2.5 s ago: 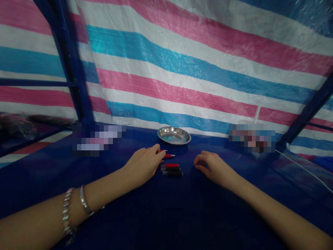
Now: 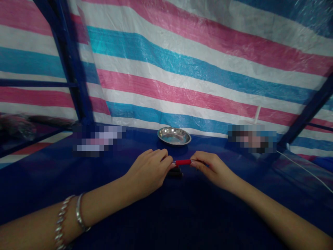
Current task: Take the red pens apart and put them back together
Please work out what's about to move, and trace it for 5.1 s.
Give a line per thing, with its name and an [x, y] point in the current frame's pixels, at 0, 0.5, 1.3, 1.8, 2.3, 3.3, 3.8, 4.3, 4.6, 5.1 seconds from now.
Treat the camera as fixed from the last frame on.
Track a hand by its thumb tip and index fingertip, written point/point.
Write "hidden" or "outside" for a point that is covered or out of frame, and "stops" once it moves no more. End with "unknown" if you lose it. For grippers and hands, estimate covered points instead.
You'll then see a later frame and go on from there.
red pen: [180, 162] [179, 162] [179, 162] [167, 157] [170, 164] [170, 164] [170, 164] [170, 164] hidden hidden
red pen: [163, 152] [163, 152] [163, 152] [163, 152] [163, 152] [158, 153] [168, 153] [178, 160] stops
silver pen tip: [166, 151] [166, 151] [166, 151] [166, 151] [166, 151] [166, 152] [178, 150] [191, 158] [191, 160] [191, 161]
left hand: [173, 165]/[169, 167] [173, 164]/[169, 166] [172, 165]/[169, 167] [162, 157]/[159, 158] [160, 162]/[161, 161] [153, 153]/[151, 153] [160, 154]/[159, 155] [171, 161]/[170, 162] stops
right hand: [192, 162]/[193, 170] [193, 160]/[195, 169] [190, 162]/[192, 161] [195, 161]/[191, 160] [198, 165]/[193, 168] [200, 166]/[195, 166] [194, 160]/[192, 159] [194, 159]/[194, 168] stops

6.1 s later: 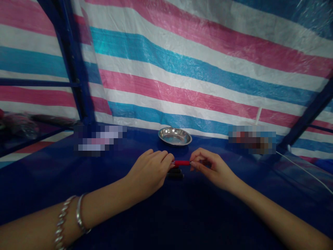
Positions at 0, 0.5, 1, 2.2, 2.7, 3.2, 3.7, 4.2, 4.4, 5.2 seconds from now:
red pen: [180, 163] [180, 163] [180, 162] [180, 163] [180, 163] [180, 163] [179, 164] [180, 163] [180, 163] [167, 156]
left hand: [172, 164]/[171, 165] [172, 164]/[171, 166] [173, 164]/[171, 166] [173, 163]/[172, 165] [173, 164]/[171, 165] [171, 163]/[171, 166] [172, 163]/[171, 167] [174, 165]/[172, 167] [173, 164]/[171, 167] [163, 155]/[159, 158]

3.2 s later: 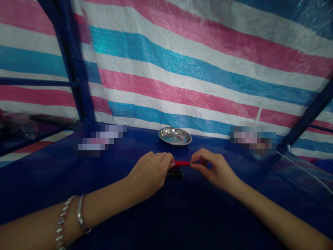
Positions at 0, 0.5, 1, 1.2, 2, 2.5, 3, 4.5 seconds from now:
red pen: [180, 163] [179, 164] [180, 163] [180, 163] [167, 156] [167, 159] stops
left hand: [171, 163]/[171, 166] [172, 163]/[171, 167] [174, 165]/[172, 166] [173, 164]/[171, 167] [163, 155]/[159, 158] stops

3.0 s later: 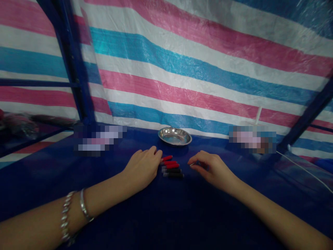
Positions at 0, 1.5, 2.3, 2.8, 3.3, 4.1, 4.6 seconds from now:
left hand: [161, 159]/[160, 160] [162, 157]/[161, 159] [171, 161]/[169, 162] [171, 162]/[169, 163] [171, 161]/[169, 163] [172, 165]/[171, 165] [175, 174]/[175, 172]
right hand: [193, 165]/[188, 167] [194, 169]/[190, 169] [193, 170]/[189, 168] [195, 170]/[190, 167] [196, 169]/[192, 167] [195, 169]/[191, 163] [197, 166]/[196, 161]

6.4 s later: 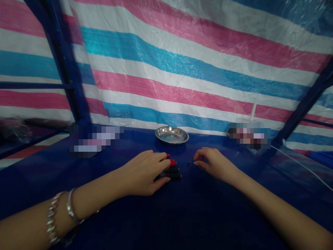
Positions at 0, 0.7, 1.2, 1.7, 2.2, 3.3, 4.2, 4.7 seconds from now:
black pen: [173, 176] [173, 177] [177, 161] stops
silver pen tip: [195, 161] [194, 156] [191, 155] stops
left hand: [167, 180]/[169, 171] [166, 180]/[165, 176] [171, 164]/[166, 167] stops
right hand: [196, 163]/[194, 162] [195, 158]/[194, 157] [191, 157]/[189, 154] [189, 159]/[186, 155] [188, 162]/[187, 157] [187, 162]/[187, 158] [187, 160]/[188, 157] [187, 159]/[187, 160]

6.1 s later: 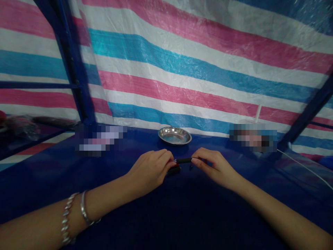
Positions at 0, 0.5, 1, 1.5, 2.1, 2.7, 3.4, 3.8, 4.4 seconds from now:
right hand: [192, 161]/[194, 168] [193, 160]/[192, 166] [192, 161]/[193, 166] [192, 161]/[187, 163] [192, 160]/[190, 165] [192, 162]/[186, 161] [192, 163]/[188, 163] stops

